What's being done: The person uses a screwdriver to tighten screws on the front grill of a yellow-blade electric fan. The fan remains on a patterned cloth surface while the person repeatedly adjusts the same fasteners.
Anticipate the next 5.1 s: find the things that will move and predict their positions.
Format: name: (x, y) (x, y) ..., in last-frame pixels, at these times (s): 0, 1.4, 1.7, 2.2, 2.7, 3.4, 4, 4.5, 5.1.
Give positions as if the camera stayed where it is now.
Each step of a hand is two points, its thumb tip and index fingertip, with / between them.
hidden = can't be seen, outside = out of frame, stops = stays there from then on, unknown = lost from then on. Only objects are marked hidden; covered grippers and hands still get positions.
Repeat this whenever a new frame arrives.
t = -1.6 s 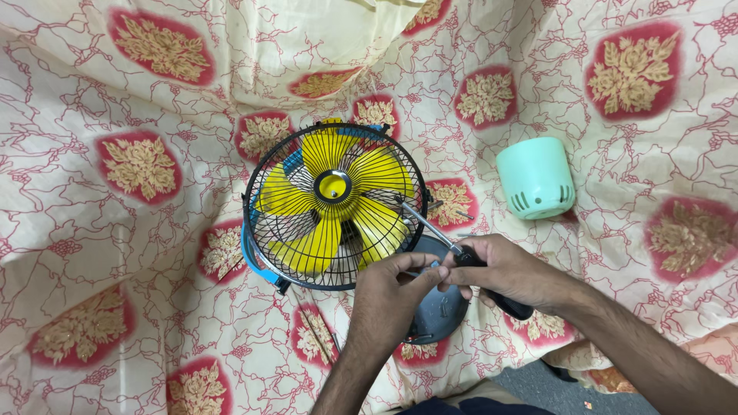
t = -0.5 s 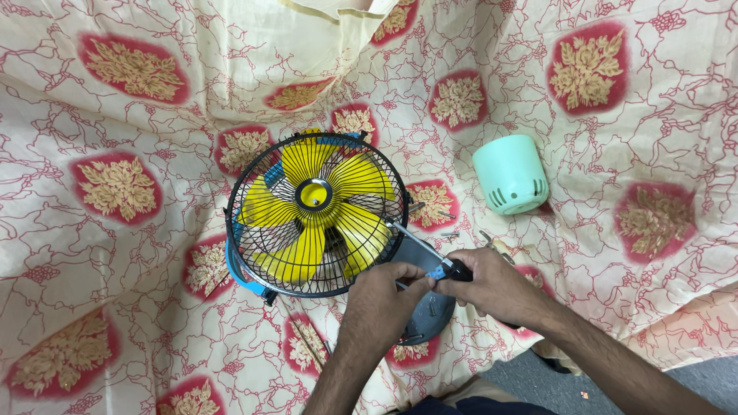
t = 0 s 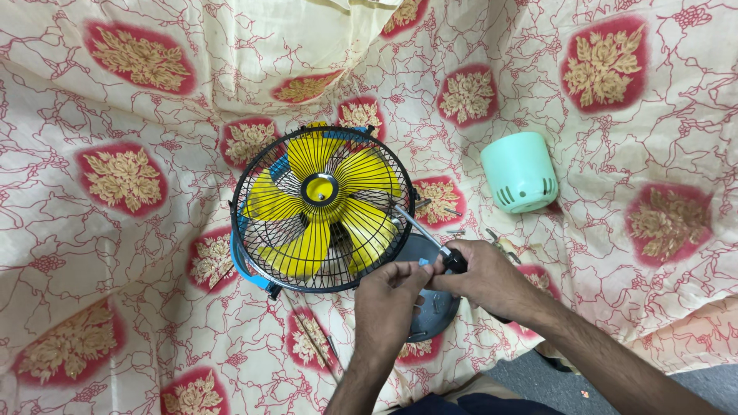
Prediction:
black-handled screwdriver: (452, 258) (447, 257) (450, 258) (444, 259) (447, 267) (443, 260) (446, 256) (443, 248) (430, 260)
small blue plastic clip: (423, 264) (418, 266) (421, 262) (420, 269) (419, 276) (417, 284) (414, 271) (411, 259) (399, 277)
left hand: (428, 265)/(426, 270) (425, 271)/(424, 273) (424, 270)/(423, 262) (431, 271)/(415, 288) (429, 291)/(423, 271) (417, 263)/(417, 287) (417, 271)/(415, 258) (427, 272)/(411, 247) (391, 263)/(401, 291)
right hand: (434, 283)/(442, 279) (426, 283)/(430, 279) (433, 271)/(429, 277) (427, 285)/(431, 278) (428, 287)/(430, 286) (427, 282)/(431, 275) (428, 270)/(422, 277) (423, 268)/(427, 262) (410, 281)/(417, 272)

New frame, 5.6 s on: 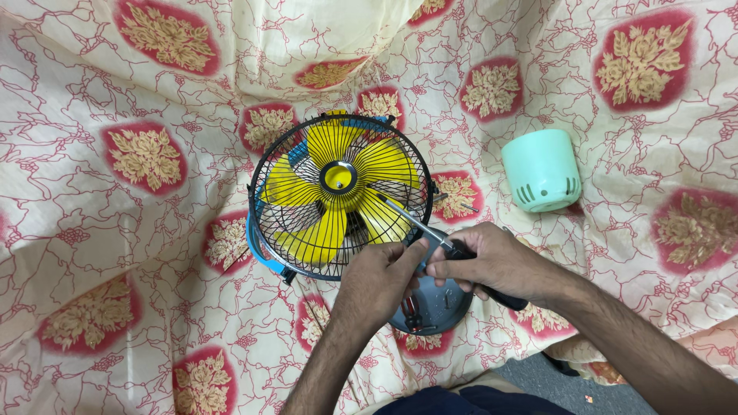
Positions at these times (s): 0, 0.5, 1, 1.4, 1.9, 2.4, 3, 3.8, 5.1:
black-handled screwdriver: (454, 248) (446, 242) (471, 242) (471, 224) (460, 218) stops
small blue plastic clip: (411, 263) (406, 263) (420, 282) (425, 280) (425, 286) (401, 290) (380, 298) (331, 286) hidden
small metal screw: hidden (419, 261) (431, 259) (438, 258) (446, 257) (439, 303) (397, 280) (337, 280) hidden
left hand: (422, 245)/(411, 282) (401, 251)/(404, 275) (418, 279)/(424, 297) (424, 284)/(421, 280) (423, 292)/(422, 289) (411, 296)/(407, 290) (381, 305)/(389, 288) (318, 282)/(335, 276) (317, 271)/(339, 267)
right hand: (434, 269)/(441, 280) (427, 266)/(434, 257) (456, 249)/(459, 253) (465, 237)/(473, 217) (450, 280)/(460, 274) (447, 307)/(455, 303) (405, 285)/(405, 277) (347, 284)/(346, 275) (334, 285)/(339, 277)

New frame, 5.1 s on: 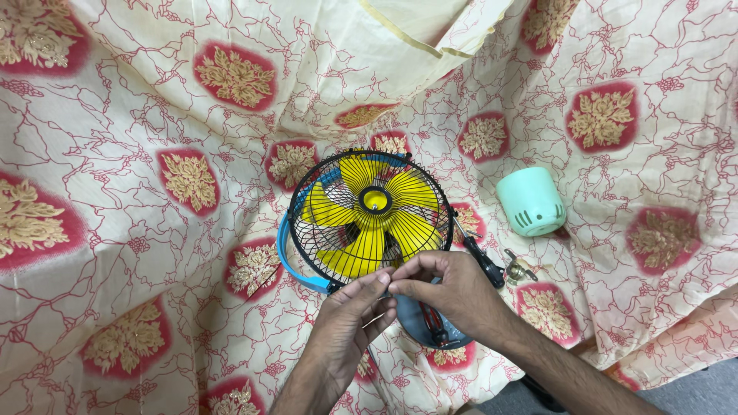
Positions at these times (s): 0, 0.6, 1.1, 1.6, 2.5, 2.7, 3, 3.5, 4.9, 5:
small blue plastic clip: hidden hidden (390, 267) (393, 269) (383, 284) (361, 296) (344, 298) (344, 300) (338, 291) (338, 293)
left hand: (380, 277)/(391, 278) (380, 274)/(386, 274) (382, 274)/(385, 266) (389, 274)/(392, 265) (318, 274)/(305, 282) (317, 274)/(324, 285) (321, 281)/(328, 289) (328, 285)/(334, 296) stops
right hand: (398, 287)/(396, 284) (400, 281)/(395, 278) (409, 269)/(404, 285) (404, 273)/(405, 284) (393, 285)/(394, 293) (368, 301)/(368, 308) (350, 300)/(355, 304) (348, 299)/(351, 302) (339, 300)/(353, 297) (342, 302)/(353, 299)

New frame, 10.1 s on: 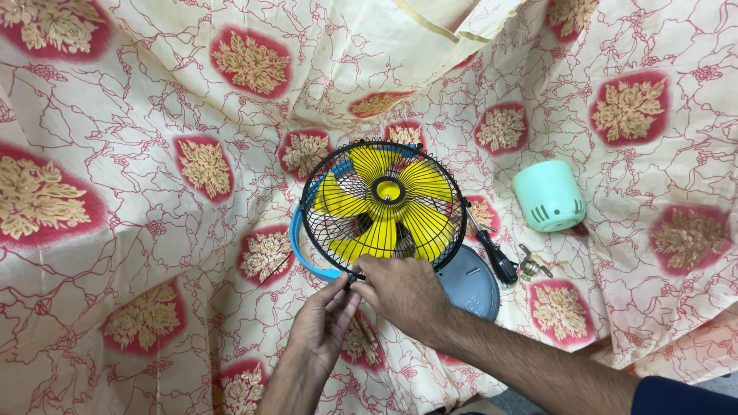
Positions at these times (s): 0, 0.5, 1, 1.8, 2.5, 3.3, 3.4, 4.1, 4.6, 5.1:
black-handled screwdriver: (482, 236) (482, 236) (482, 236) (482, 236) (482, 236) (482, 236) (482, 236) (484, 236) (455, 286) (425, 303)
right hand: (353, 287)/(364, 277) (356, 287)/(364, 278) (353, 287)/(365, 279) (352, 288)/(363, 279) (356, 290)/(360, 270) (416, 266)/(412, 260) (466, 239)/(462, 237) (480, 251)/(491, 251) (461, 300)/(465, 299) (425, 318)/(432, 305)

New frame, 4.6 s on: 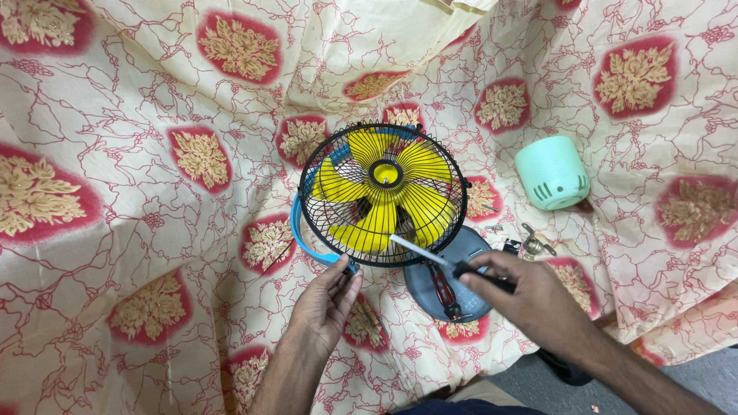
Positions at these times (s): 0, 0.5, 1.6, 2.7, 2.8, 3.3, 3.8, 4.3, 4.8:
black-handled screwdriver: (459, 267) (429, 285) (429, 283) (429, 283) (424, 288) (422, 285) (422, 284) (423, 283) (425, 289)
right hand: (467, 281)/(471, 279) (430, 300)/(438, 287) (432, 298)/(441, 284) (428, 296)/(443, 295) (430, 294)/(447, 310) (422, 290)/(438, 303) (424, 289)/(441, 304) (427, 288)/(442, 294) (418, 288)/(441, 313)

